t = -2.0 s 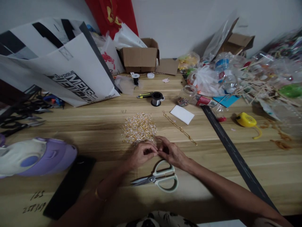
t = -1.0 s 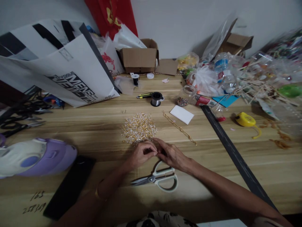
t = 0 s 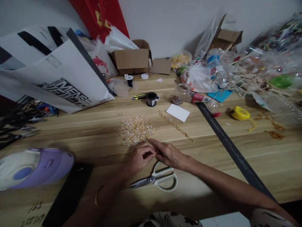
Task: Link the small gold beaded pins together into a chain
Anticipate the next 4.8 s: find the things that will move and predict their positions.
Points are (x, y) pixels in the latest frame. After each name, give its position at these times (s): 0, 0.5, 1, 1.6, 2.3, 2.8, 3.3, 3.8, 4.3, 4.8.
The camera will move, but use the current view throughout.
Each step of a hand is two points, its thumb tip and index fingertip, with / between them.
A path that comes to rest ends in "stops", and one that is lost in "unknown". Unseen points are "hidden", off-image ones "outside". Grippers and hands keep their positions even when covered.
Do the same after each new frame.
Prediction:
left hand: (156, 154)/(156, 157) (156, 153)/(155, 157) (155, 151)/(153, 153) stops
right hand: (156, 156)/(149, 139) (155, 155)/(150, 145) (157, 152)/(156, 154) stops

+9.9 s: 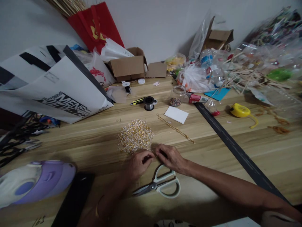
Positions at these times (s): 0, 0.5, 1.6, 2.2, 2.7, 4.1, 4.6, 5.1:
short gold beaded pin chain: (155, 156) (148, 159) stops
left hand: (152, 159)/(155, 159) (146, 151)/(147, 149) (148, 148)/(148, 150) (145, 145)/(147, 147) (146, 145)/(147, 147) (142, 142)/(145, 143) (143, 141)/(145, 142) (146, 144)/(147, 143)

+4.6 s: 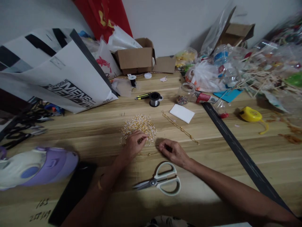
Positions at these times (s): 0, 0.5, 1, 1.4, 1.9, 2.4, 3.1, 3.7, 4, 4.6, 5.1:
small gold beaded pin: (148, 137) (150, 139) (154, 143) (157, 145) stops
left hand: (147, 137)/(149, 138) (149, 140)/(150, 139) (156, 145)/(154, 143) (158, 145)/(155, 144) stops

